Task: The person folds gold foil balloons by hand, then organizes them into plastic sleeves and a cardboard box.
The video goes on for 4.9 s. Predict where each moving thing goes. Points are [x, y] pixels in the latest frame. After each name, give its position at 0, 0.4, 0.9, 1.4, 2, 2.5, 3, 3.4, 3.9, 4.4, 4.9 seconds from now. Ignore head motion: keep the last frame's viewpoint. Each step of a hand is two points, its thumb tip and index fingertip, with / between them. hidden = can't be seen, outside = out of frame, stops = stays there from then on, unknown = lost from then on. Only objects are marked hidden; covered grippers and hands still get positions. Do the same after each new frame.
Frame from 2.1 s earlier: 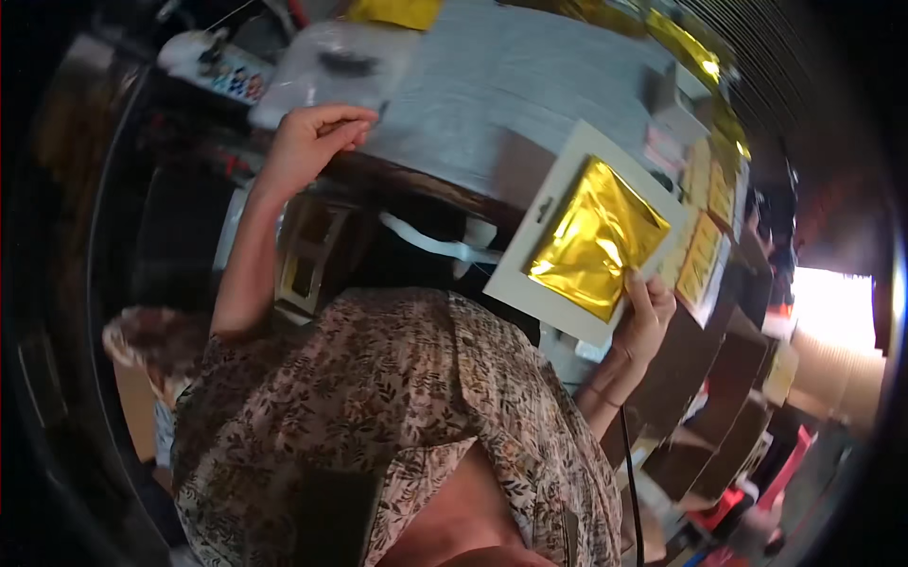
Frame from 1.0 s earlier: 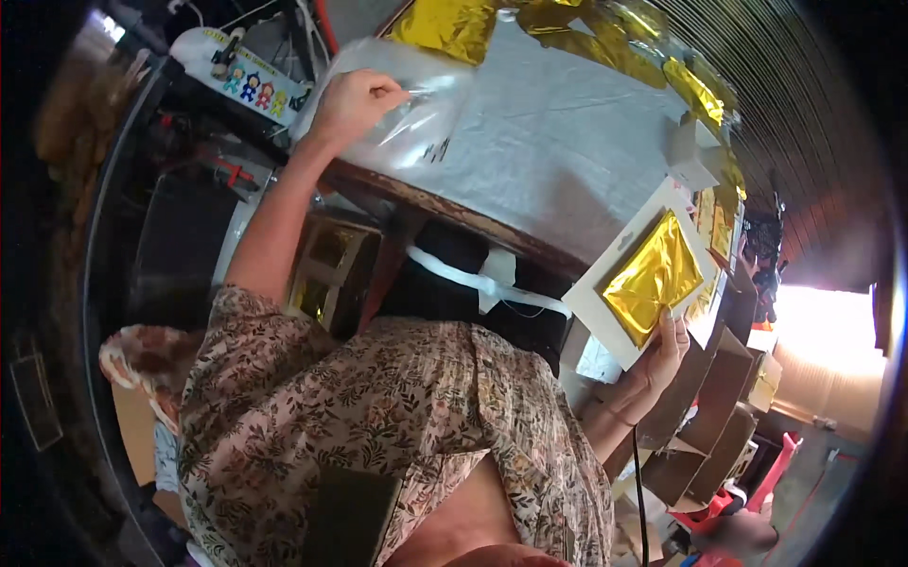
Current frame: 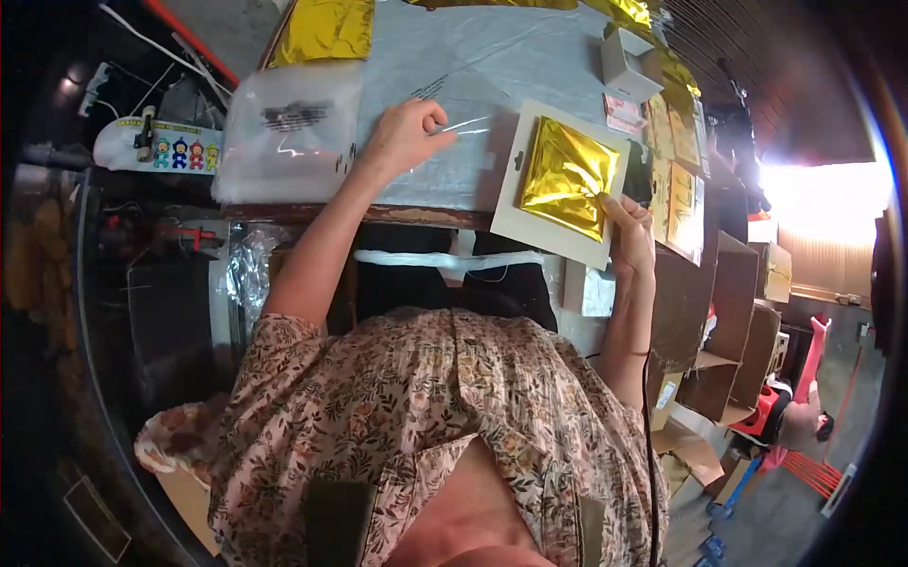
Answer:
folded gold foil balloon on backing card: [567, 179] [553, 176] [543, 163] [538, 151] [516, 140] [504, 136] [505, 137] [503, 138] [504, 139] [493, 137] [503, 152]
left hand: [451, 141]/[437, 126] [449, 135]/[443, 127] [451, 144]/[442, 142] [473, 154]/[462, 153] [474, 147]/[462, 149] [468, 147]/[459, 150] [464, 133]/[455, 119] [464, 107]/[454, 95] [466, 103]/[448, 107] [467, 138]/[461, 95] [504, 54]/[505, 41]
right hand: [604, 196]/[596, 194] [592, 188]/[585, 193] [581, 173]/[578, 179] [575, 159]/[576, 172] [551, 147]/[550, 154] [537, 145]/[539, 151] [538, 147]/[536, 152] [536, 143]/[534, 154] [537, 144]/[535, 154] [523, 139]/[523, 151] [543, 164]/[538, 171]

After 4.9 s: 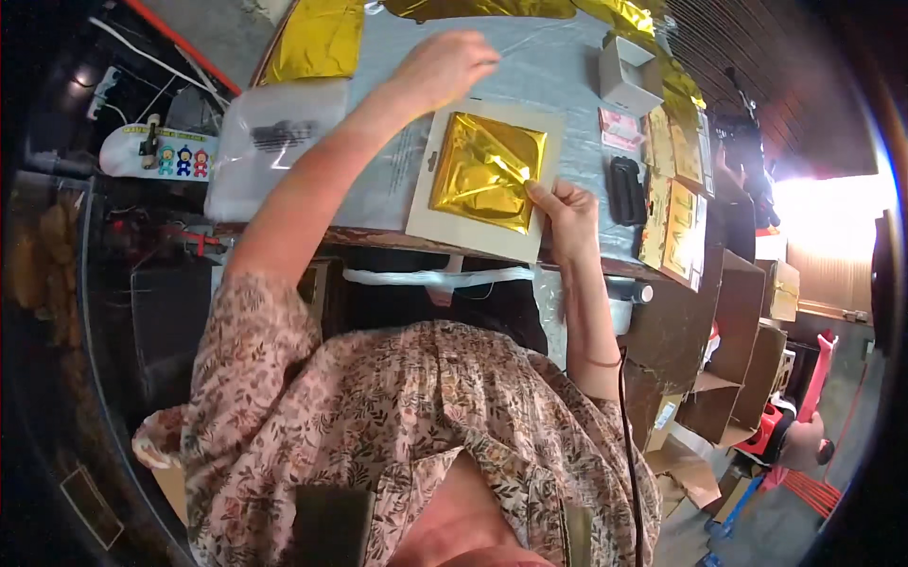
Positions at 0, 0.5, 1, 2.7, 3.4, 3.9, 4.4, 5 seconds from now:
folded gold foil balloon on backing card: [488, 172] [495, 175] [504, 175] [516, 184] [474, 184] [461, 180] [498, 169] [511, 173]
clear plastic sleeve: [402, 163] [402, 163] [402, 163] [441, 173] [467, 178] [465, 172] [504, 160] [521, 167]
left hand: [490, 68]/[493, 54] [542, 67]/[556, 64] [545, 107]/[569, 98] [476, 149]/[509, 150] [485, 153]/[514, 144] [451, 173]/[481, 158] [457, 200]/[465, 161] [490, 215]/[495, 174]
right hand: [530, 184]/[525, 192] [538, 191]/[531, 195] [547, 189]/[538, 194] [568, 210]/[581, 212] [535, 208]/[538, 212] [533, 204]/[536, 203] [564, 180]/[575, 179] [581, 214]/[575, 198]

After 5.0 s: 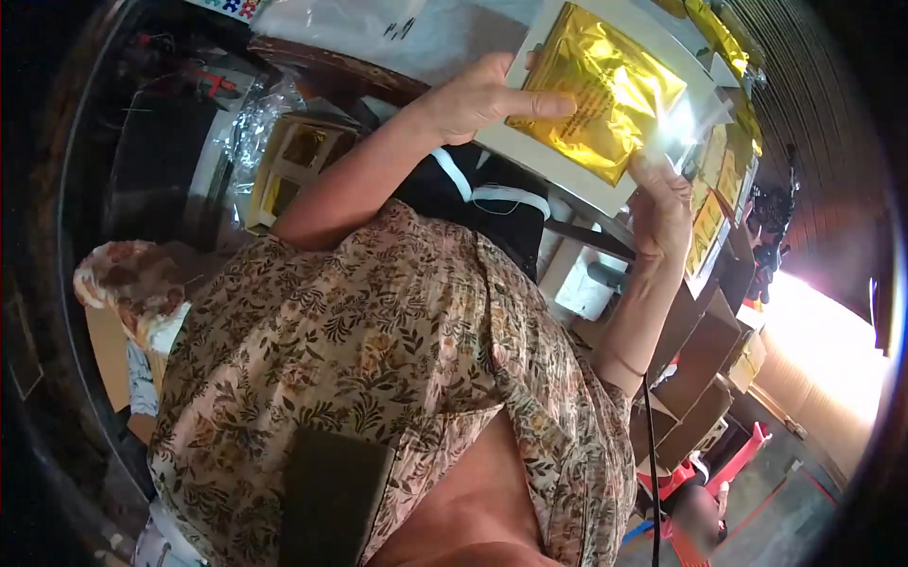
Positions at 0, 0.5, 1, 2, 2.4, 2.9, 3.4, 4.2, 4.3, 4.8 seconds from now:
folded gold foil balloon on backing card: [594, 94] [588, 91] [572, 74] [553, 115] [571, 108] [496, 44] [558, 33] stops
clear plastic sleeve: [603, 95] [601, 92] [582, 74] [566, 103] [578, 94] [504, 53] [560, 39] stops
left hand: [569, 111]/[580, 86] [573, 120]/[579, 101] [566, 97]/[573, 81] [567, 40]/[567, 38] [529, 43]/[528, 48] outside [574, 9]/outside [548, 111]/[576, 71] [551, 108]/[573, 71] [559, 90]/[566, 78]
right hand: [637, 165]/[636, 150] [625, 154]/[623, 135] [638, 149]/[624, 128] [639, 127]/[629, 121] [648, 129]/[637, 120] [555, 136]/[546, 123] [740, 111]/[744, 105] [720, 90]/[726, 88] [726, 90]/[729, 88] [692, 116]/[686, 114]

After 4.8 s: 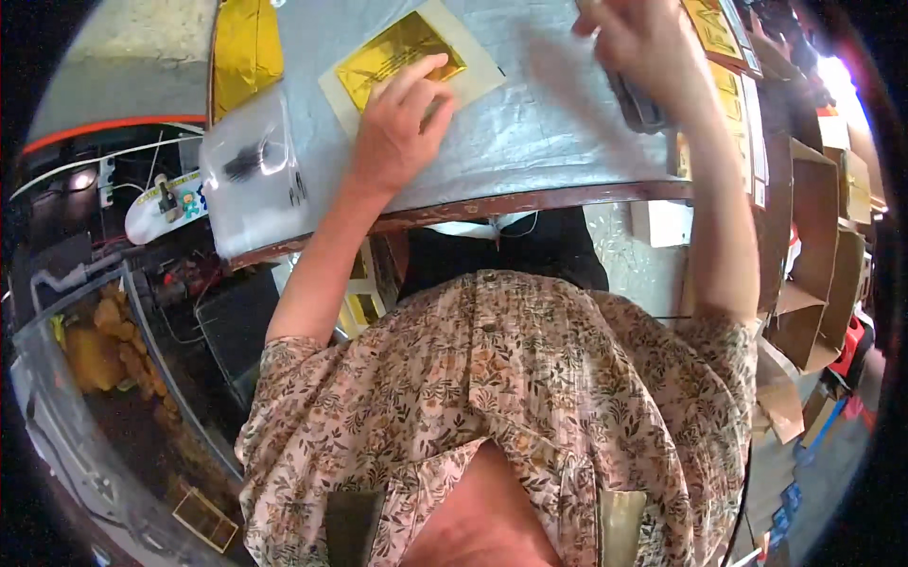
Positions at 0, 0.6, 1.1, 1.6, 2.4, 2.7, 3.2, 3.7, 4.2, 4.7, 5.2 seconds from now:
thin clear plastic straw: hidden [493, 84] [494, 77] [493, 72] [495, 73] [493, 73] [501, 77] [467, 100] [464, 112] stops
left hand: [452, 108]/[443, 95] [443, 79]/[436, 64] [435, 57]/[434, 34] [439, 66]/[447, 56] [443, 70]/[448, 54] [447, 72]/[459, 60] [456, 82]/[462, 63] [455, 83]/[460, 62] [458, 81]/[458, 54] [455, 79]/[442, 42] [458, 77]/[430, 30]
right hand: [586, 2]/[582, 3] [515, 103]/[521, 95] [513, 95]/[523, 96] [520, 94]/[520, 86] [517, 97]/[513, 87] [516, 89]/[513, 78] [537, 88]/[534, 80] [527, 103]/[514, 79] [501, 105]/[498, 94] [498, 106]/[496, 96] [498, 103]/[493, 88]

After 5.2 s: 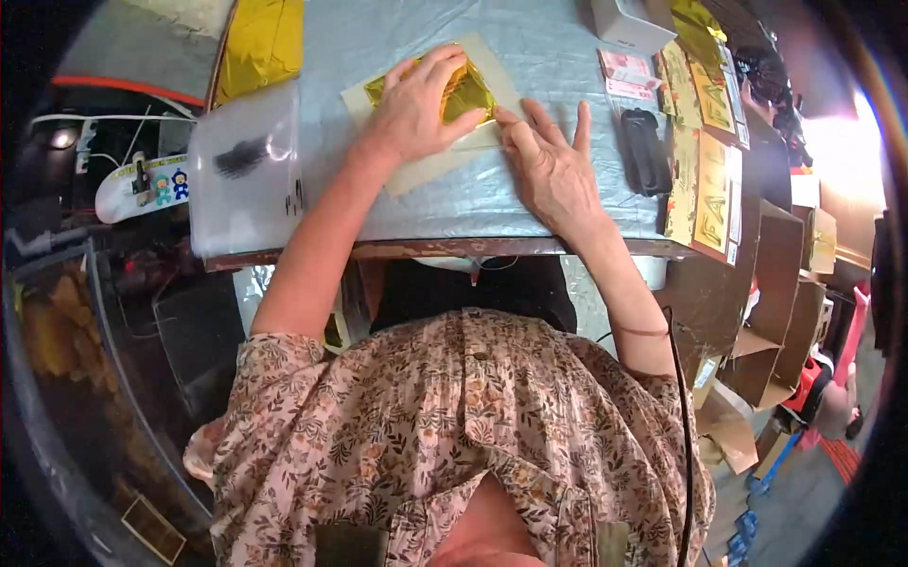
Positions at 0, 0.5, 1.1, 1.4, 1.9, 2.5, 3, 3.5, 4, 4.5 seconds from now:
folded gold foil balloon on backing card: [433, 94] [444, 94] [439, 97] [439, 97] [439, 99] [452, 102] [453, 104] [460, 130] [472, 128] [470, 152]
clear plastic sleeve: [433, 108] [446, 101] [442, 103] [442, 104] [444, 102] [457, 97] [458, 86] [455, 104] [469, 104] [467, 127]
left hand: [478, 113]/[462, 60] [455, 94]/[452, 44] [424, 109]/[410, 57] [448, 146]/[420, 71] [410, 114]/[404, 90] [445, 35]/[426, 28] [383, 35]/[394, 38] [346, 94]/[377, 76] [387, 151]/[397, 139] [379, 166]/[396, 135]
right hand: [513, 146]/[511, 131] [522, 138]/[512, 125] [521, 131]/[513, 121] [521, 133]/[516, 125] [584, 65]/[574, 58] [646, 23]/[657, 25] [584, 107]/[589, 90] [557, 83]/[543, 76] [571, 85]/[560, 68] [573, 97]/[558, 81]

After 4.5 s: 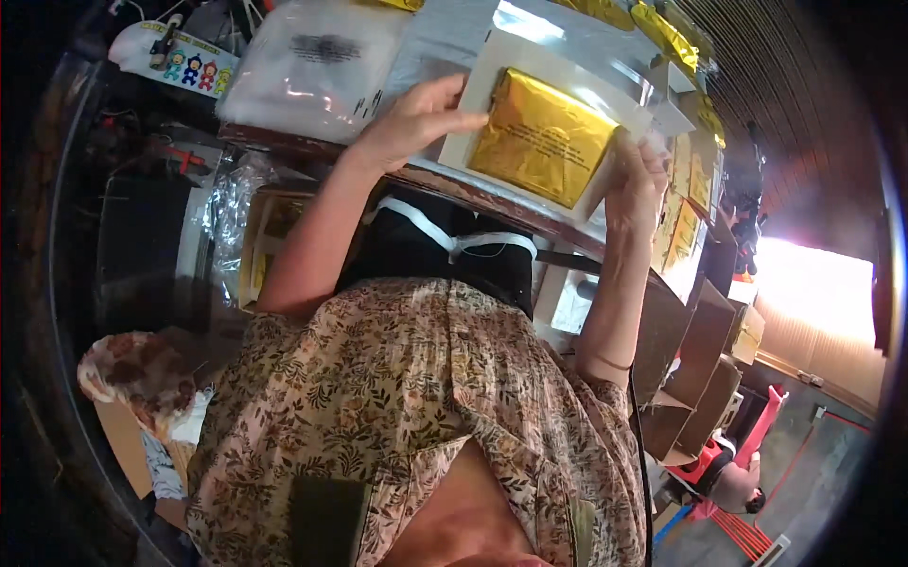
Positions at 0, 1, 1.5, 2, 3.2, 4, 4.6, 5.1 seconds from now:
folded gold foil balloon on backing card: [543, 139] [460, 108] [494, 86] [500, 92] [499, 96] [490, 87] [499, 80] [501, 92]
clear plastic sleeve: [550, 120] [466, 113] [498, 94] [504, 100] [499, 106] [493, 98] [499, 92] [498, 102]
thin clear plastic straw: hidden hidden hidden hidden [548, 155] [546, 149] [552, 132] [556, 136]
left hand: [484, 110]/[499, 98] [480, 51]/[486, 52] [519, 124]/[517, 69] [509, 151]/[531, 104] [512, 105]/[516, 85] [515, 141]/[515, 124] [511, 114]/[522, 97] [509, 113]/[524, 96]
right hand: [625, 136]/[616, 123] [554, 187]/[541, 193] [671, 138]/[670, 139] [682, 101]/[674, 91] [558, 175]/[564, 170] [560, 172]/[564, 168] [553, 158]/[562, 159] [556, 157]/[563, 157]

